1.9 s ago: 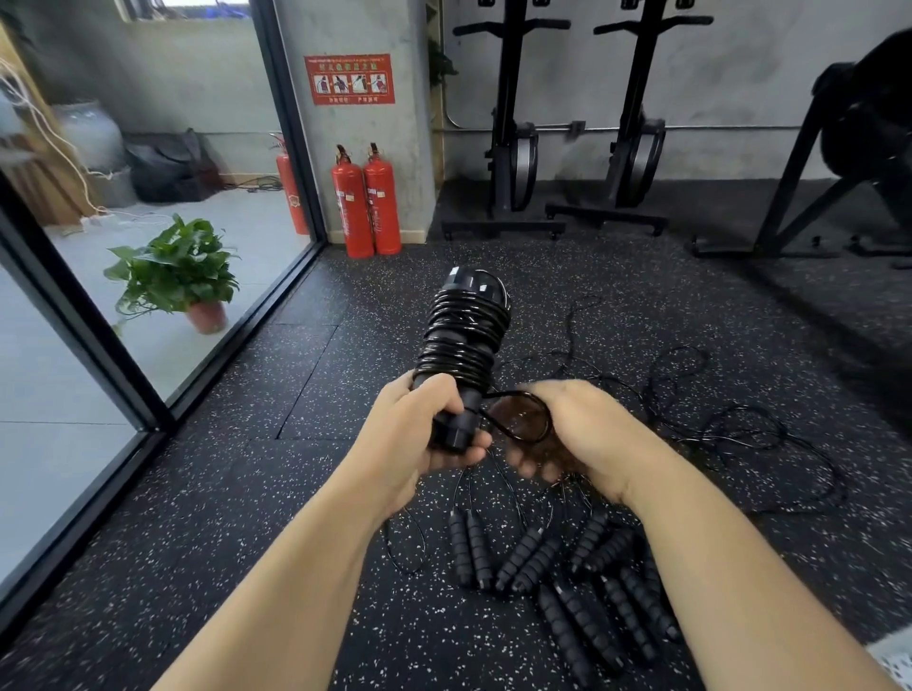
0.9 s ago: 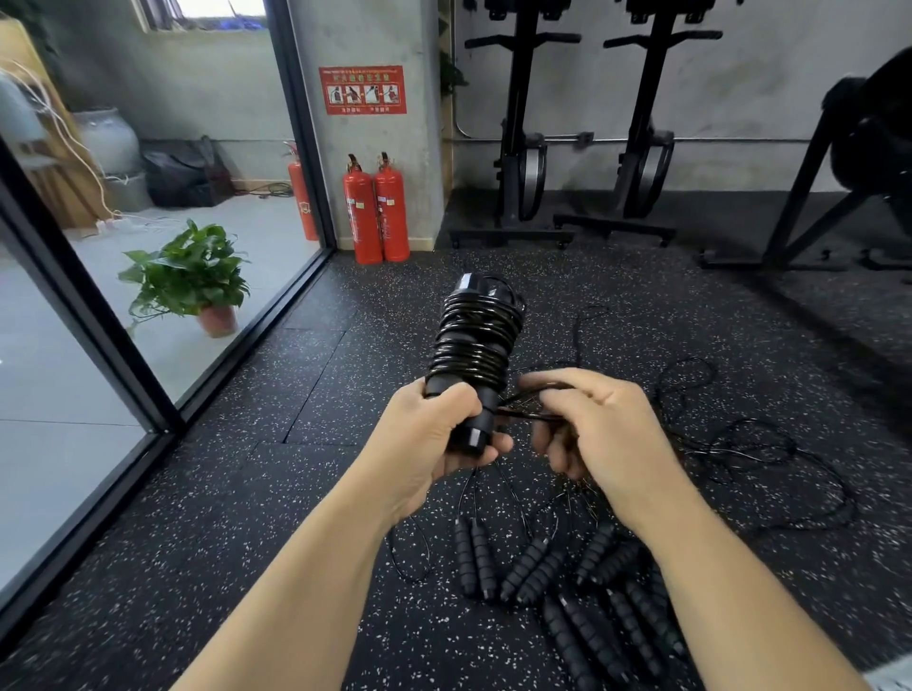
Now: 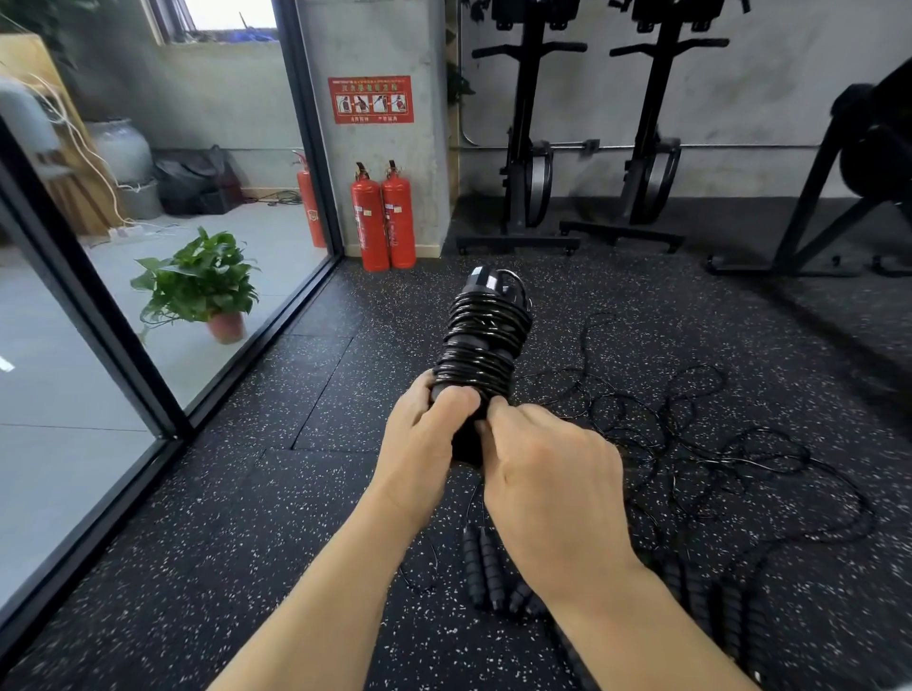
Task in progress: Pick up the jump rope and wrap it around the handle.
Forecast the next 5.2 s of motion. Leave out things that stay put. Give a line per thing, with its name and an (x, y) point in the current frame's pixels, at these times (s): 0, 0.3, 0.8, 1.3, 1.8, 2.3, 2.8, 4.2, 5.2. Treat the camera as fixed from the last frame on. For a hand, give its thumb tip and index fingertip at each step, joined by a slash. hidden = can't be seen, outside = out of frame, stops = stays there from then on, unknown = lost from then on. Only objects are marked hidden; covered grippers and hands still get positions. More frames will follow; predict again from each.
black jump rope with foam handles: (482, 356) (485, 357) (487, 362) (486, 362) (493, 369) (497, 373) (499, 367) (478, 399) (531, 423)
left hand: (482, 404)/(477, 397) (485, 408)/(475, 406) (485, 398)/(482, 399) (479, 399)/(477, 398) (484, 410)/(477, 407) (482, 407)/(483, 409) (491, 384)/(475, 411) (472, 401)/(481, 431) (516, 410)/(528, 440)
right hand: (493, 444)/(499, 444) (492, 459)/(500, 454) (482, 425)/(505, 412) (475, 427)/(482, 376) (477, 431)/(494, 407) (476, 430)/(500, 413) (489, 413)/(515, 415) (487, 411)/(501, 407) (557, 428)/(527, 417)

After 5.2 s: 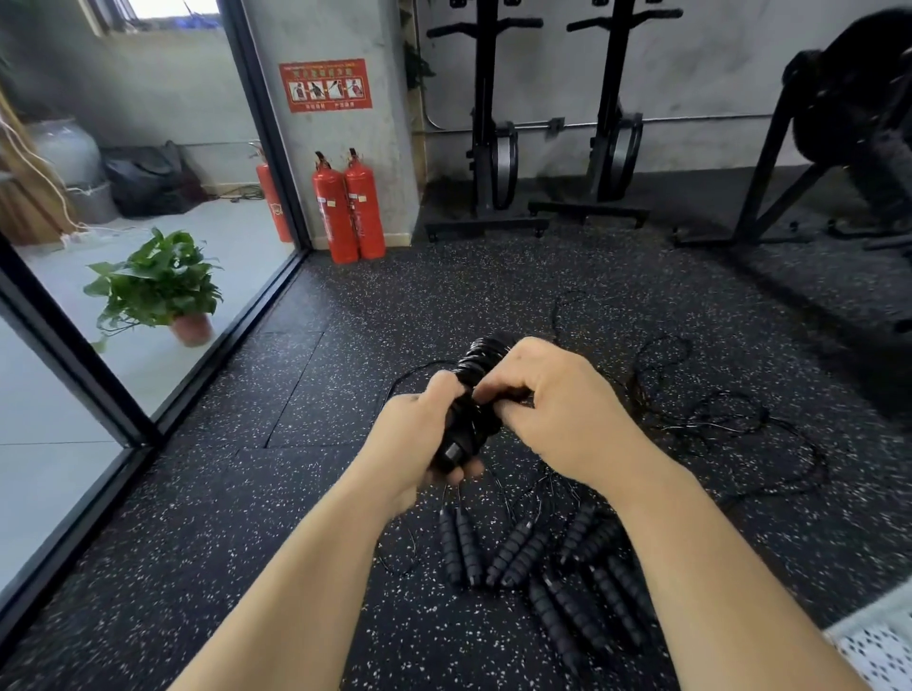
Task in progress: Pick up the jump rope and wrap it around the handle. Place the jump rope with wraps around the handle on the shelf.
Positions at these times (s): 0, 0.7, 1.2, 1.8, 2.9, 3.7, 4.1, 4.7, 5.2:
black jump rope with foam handles: (472, 399) (452, 385) (472, 373) (588, 413) outside outside outside outside outside
left hand: (458, 388)/(473, 417) (445, 391)/(448, 415) (491, 420)/(450, 352) (571, 416)/(559, 399) outside outside outside (908, 523)/(889, 462) (529, 441)/(528, 411)
right hand: (494, 402)/(465, 393) (463, 381)/(468, 380) (464, 354)/(463, 367) (580, 411)/(576, 406) outside outside outside outside (642, 479)/(640, 486)

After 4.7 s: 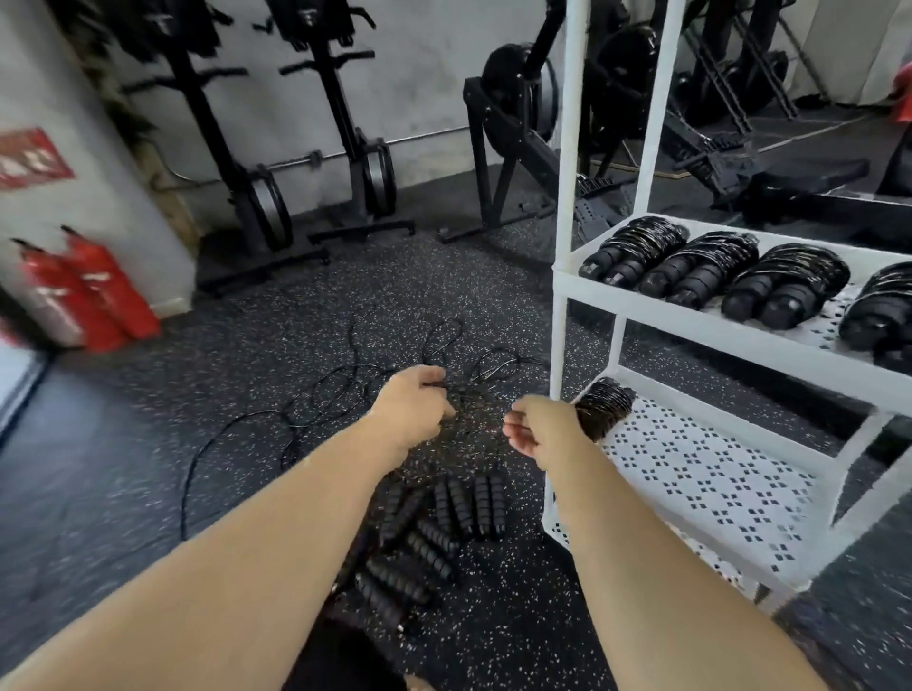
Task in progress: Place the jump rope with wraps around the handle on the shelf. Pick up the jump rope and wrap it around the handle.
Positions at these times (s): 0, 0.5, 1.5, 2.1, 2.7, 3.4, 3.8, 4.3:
black jump rope with foam handles: (351, 558) (351, 558) (306, 610) (304, 623) (304, 618) (177, 513) (68, 497) outside
left hand: (443, 409)/(444, 374) (201, 464)/(207, 439) (291, 550)/(253, 541) (294, 585)/(268, 551) (293, 580)/(250, 573) (161, 494)/(127, 483) (5, 507)/(14, 476) outside
right hand: (516, 411)/(511, 410) (313, 453)/(304, 459) (295, 491)/(289, 492) (301, 508)/(295, 509) (297, 512)/(291, 514) (221, 480)/(214, 487) (123, 464)/(143, 443) (102, 491)/(105, 502)

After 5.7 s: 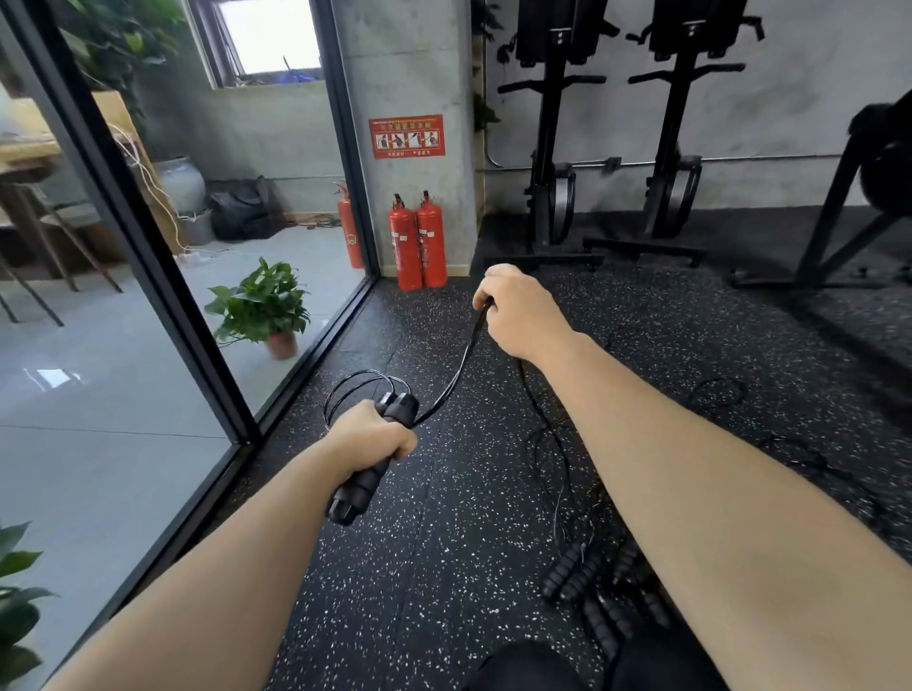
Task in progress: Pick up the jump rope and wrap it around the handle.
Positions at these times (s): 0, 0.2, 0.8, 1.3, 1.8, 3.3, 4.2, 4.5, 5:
black jump rope with foam handles: (373, 457) (380, 458) (408, 442) (422, 446) (429, 466) (435, 407) (482, 412) (487, 403) (428, 400)
left hand: (404, 452)/(393, 436) (411, 459)/(401, 434) (430, 460)/(429, 418) (460, 450)/(457, 408) (478, 468)/(457, 445) (477, 419)/(451, 396) (471, 449)/(479, 388) (488, 455)/(498, 394) (470, 416)/(441, 392)
right hand: (499, 305)/(479, 311) (510, 326)/(491, 330) (497, 384)/(480, 386) (504, 398)/(498, 383) (549, 384)/(558, 409) (544, 355)/(583, 410) (452, 275)/(517, 328) (477, 331)/(487, 364) (478, 386)/(475, 414)

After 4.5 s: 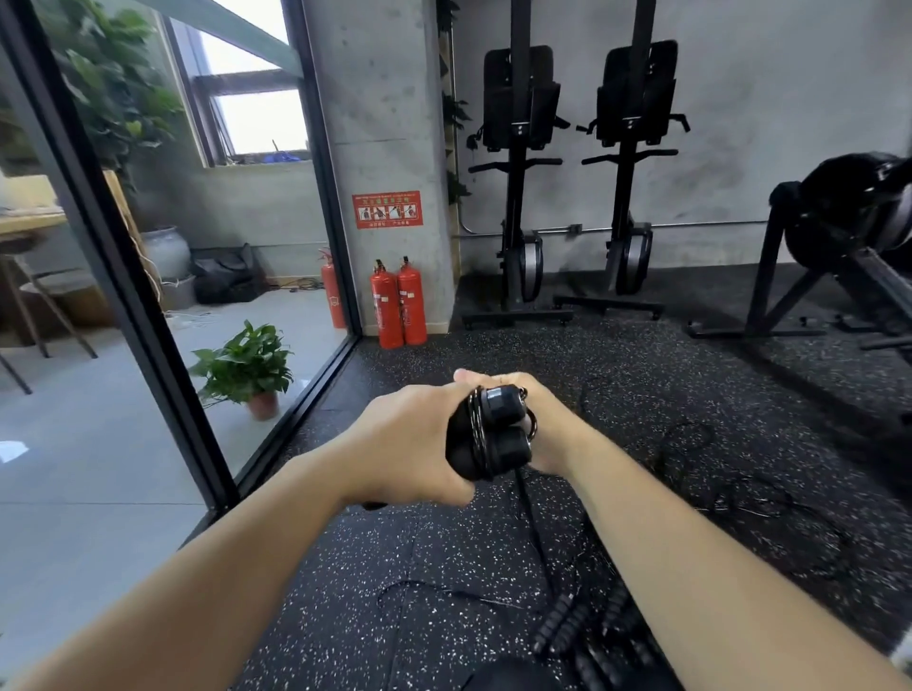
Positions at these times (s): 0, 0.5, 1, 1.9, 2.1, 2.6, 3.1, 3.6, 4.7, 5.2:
black jump rope with foam handles: (467, 439) (417, 441) (434, 425) (429, 407) (424, 397) (475, 430) (476, 440) (488, 410) (487, 425) (502, 455)
left hand: (470, 483)/(476, 430) (454, 454)/(428, 434) (476, 446)/(430, 416) (454, 433)/(433, 403) (423, 418)/(409, 393) (452, 429)/(458, 406) (466, 454)/(470, 421) (487, 454)/(479, 412) (471, 443)/(463, 425) (501, 474)/(487, 444)
right hand: (457, 380)/(466, 406) (460, 427)/(458, 451) (452, 398)/(445, 428) (473, 420)/(498, 455) (457, 394)/(495, 426) (446, 341)/(496, 374) (473, 354)/(502, 388) (506, 401)/(507, 406) (448, 356)/(490, 377) (476, 371)/(517, 395)

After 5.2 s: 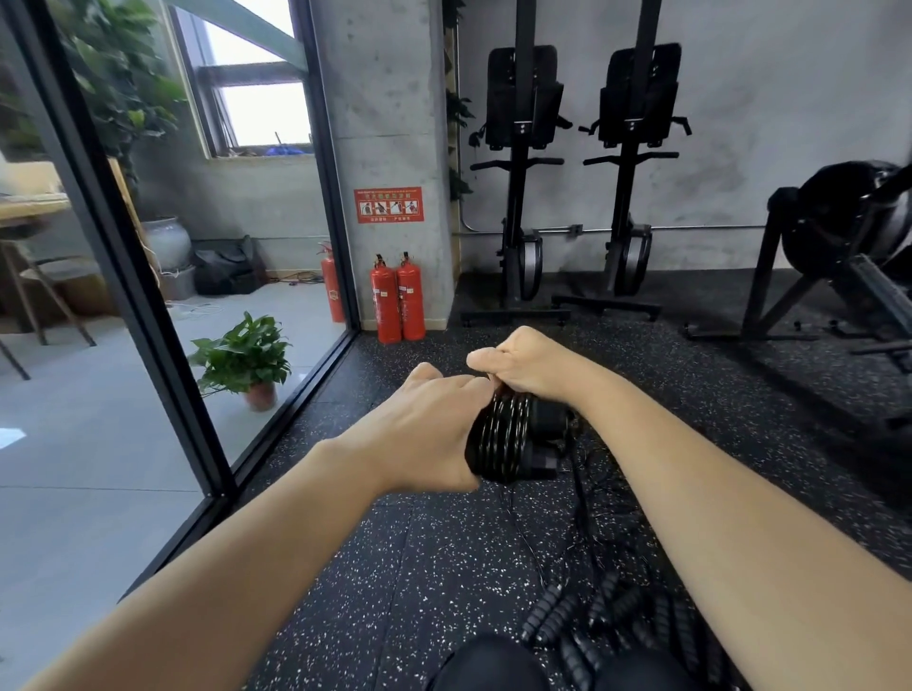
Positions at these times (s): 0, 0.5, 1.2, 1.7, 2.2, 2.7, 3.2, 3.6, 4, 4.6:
black jump rope with foam handles: (492, 439) (485, 395) (484, 394) (494, 432) (476, 430) (458, 441) (536, 497) (551, 494) (561, 488) (481, 429)
left hand: (490, 457)/(477, 428) (494, 437)/(490, 377) (505, 431)/(474, 391) (503, 441)/(478, 436) (485, 451)/(470, 441) (461, 459)/(443, 450) (518, 501)/(523, 482) (525, 503)/(548, 476) (543, 501)/(562, 469) (489, 456)/(471, 441)
right hand: (469, 359)/(507, 382) (498, 404)/(502, 413) (488, 382)/(494, 413) (501, 422)/(505, 443) (505, 420)/(503, 456) (491, 429)/(508, 460) (517, 429)/(558, 455) (536, 425)/(564, 459) (538, 431)/(555, 458) (510, 460)/(511, 481)

